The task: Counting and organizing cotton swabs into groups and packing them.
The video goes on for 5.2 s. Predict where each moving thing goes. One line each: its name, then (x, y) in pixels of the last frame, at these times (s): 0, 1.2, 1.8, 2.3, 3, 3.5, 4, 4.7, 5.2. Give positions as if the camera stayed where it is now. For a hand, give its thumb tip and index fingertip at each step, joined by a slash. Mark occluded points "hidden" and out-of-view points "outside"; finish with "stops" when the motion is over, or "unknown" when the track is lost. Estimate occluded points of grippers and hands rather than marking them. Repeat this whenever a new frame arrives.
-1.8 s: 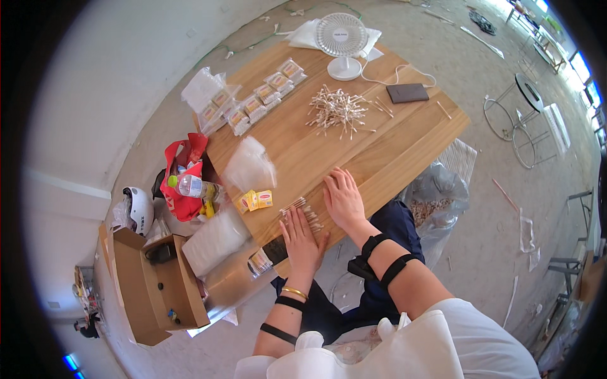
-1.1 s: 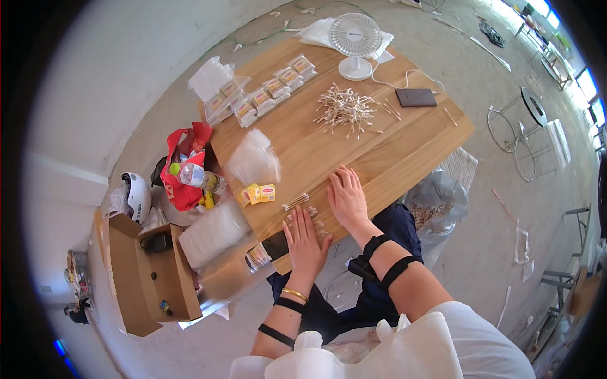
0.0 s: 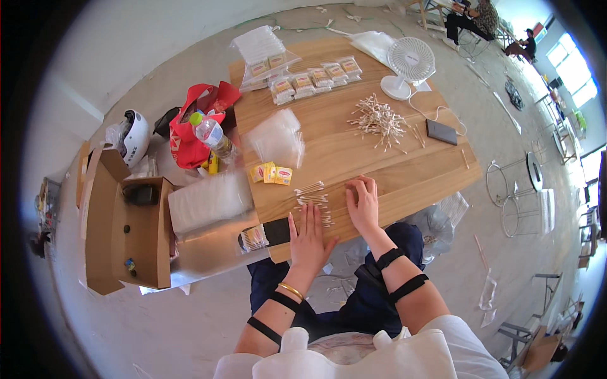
bunch of cotton swabs: (314, 206) (321, 215) (312, 218) (316, 217) (312, 218) (309, 220) stops
left hand: (337, 239)/(316, 208) (329, 237)/(305, 208) (323, 233)/(293, 208) (317, 249)/(297, 225) unknown
right hand: (349, 191)/(350, 182) (329, 198)/(327, 187) (313, 233)/(320, 198) (320, 239)/(326, 203) (329, 203)/(326, 184) (314, 234)/(319, 201) (309, 236)/(317, 200) (309, 236)/(317, 201) unknown

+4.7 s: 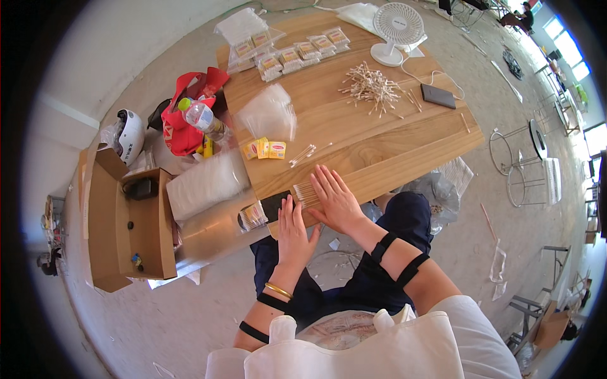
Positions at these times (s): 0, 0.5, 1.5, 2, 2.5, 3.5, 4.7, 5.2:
bunch of cotton swabs: (306, 193) (306, 195) (306, 195) (304, 195) (284, 205) (272, 208) hidden hidden
few loose cotton swabs: (303, 155) (303, 155) (303, 155) (303, 155) (303, 155) (303, 155) (299, 151) (316, 163)
left hand: (316, 227)/(298, 201) (317, 223)/(297, 197) (316, 211)/(294, 190) (315, 210)/(291, 185) (232, 205)/(240, 210) (237, 200)/(250, 210) (323, 171)/(303, 147) (331, 190)/(322, 160)

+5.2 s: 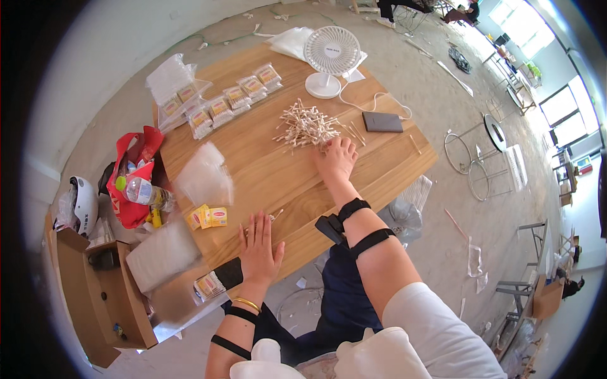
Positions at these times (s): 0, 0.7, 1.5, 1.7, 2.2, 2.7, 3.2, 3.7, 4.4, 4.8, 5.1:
bunch of cotton swabs: (325, 145) (262, 233) (265, 226) (263, 223) (254, 235) (265, 226) (260, 220) (251, 212) (258, 218) (250, 214) (254, 208)
left hand: (281, 244)/(266, 216) (279, 247)/(253, 219) (279, 232)/(259, 210) (264, 234)/(250, 218) (257, 232)/(249, 213) (270, 241)/(253, 218) (278, 230)/(247, 207) (259, 225)/(241, 201) (274, 228)/(250, 207) (260, 222)/(242, 204) (258, 217)/(243, 200)
right hand: (318, 152)/(332, 143) (277, 221)/(274, 216) (270, 218)/(267, 208) (271, 212)/(272, 199) (257, 218)/(254, 205) (291, 215)/(287, 200) (287, 220)/(282, 207) (278, 222)/(277, 202) (306, 199)/(301, 188) unknown

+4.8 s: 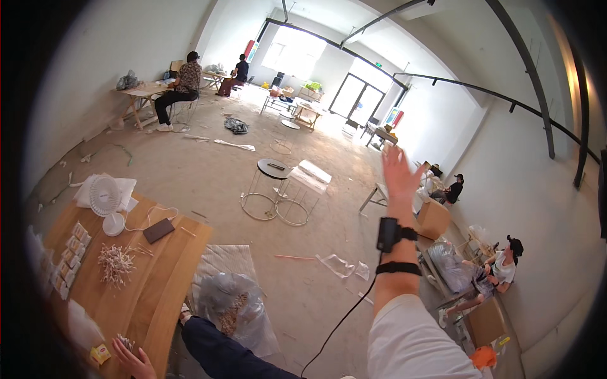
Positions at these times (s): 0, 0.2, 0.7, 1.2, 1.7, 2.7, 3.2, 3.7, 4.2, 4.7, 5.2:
bunch of cotton swabs: (125, 344) (126, 341) (128, 344) (133, 345) (141, 350) (131, 346) stops
left hand: (135, 348)/(115, 338) (134, 346)/(115, 336) (143, 352)/(120, 339) (145, 352)/(120, 339) (155, 356)/(130, 346) (161, 357)/(131, 346) (166, 356)/(135, 346) (165, 356)/(132, 347) (170, 361)/(136, 351) (179, 367)/(146, 357) (156, 354)/(128, 347)
right hand: (425, 164)/(400, 145) (452, 152)/(430, 123) (257, 266)/(241, 253) (164, 323)/(166, 331) (309, 208)/(294, 190) (143, 336)/(132, 328) (149, 337)/(137, 327) (150, 339)/(138, 327) unknown

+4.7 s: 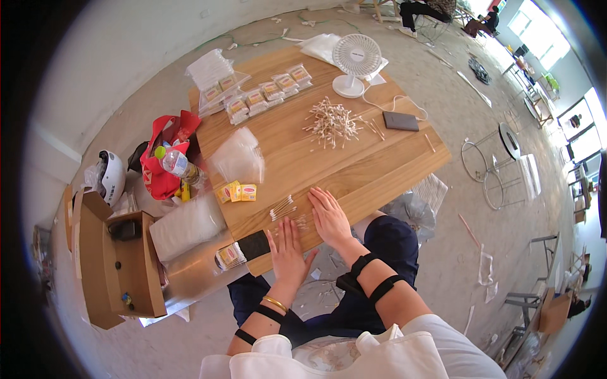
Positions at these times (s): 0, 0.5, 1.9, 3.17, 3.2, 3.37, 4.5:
left hand: (316, 251)/(291, 222) (305, 226)/(280, 202) (300, 238)/(275, 214) (291, 223)/(271, 201) (291, 222)/(271, 200) (288, 222)/(270, 200) (285, 238)/(260, 217)
right hand: (314, 211)/(310, 193) (313, 212)/(309, 193) (295, 235)/(294, 204) (320, 237)/(323, 215) (322, 236)/(323, 217) (357, 226)/(352, 222) (342, 221)/(338, 209)

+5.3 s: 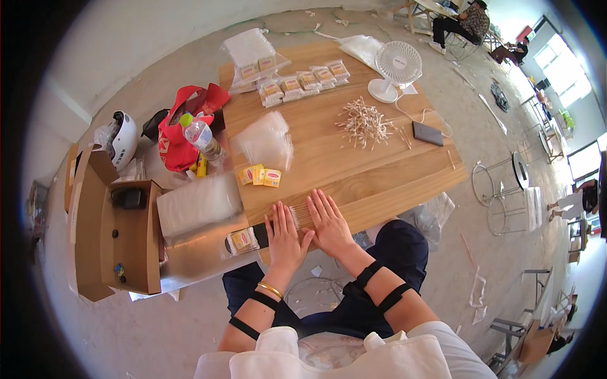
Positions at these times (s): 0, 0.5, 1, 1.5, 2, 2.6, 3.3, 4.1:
left hand: (311, 231)/(284, 207) (302, 245)/(293, 228) (303, 245)/(295, 224) (304, 244)/(291, 221) (303, 243)/(291, 220) (305, 235)/(289, 215) (305, 232)/(289, 210) (306, 210)/(295, 189)

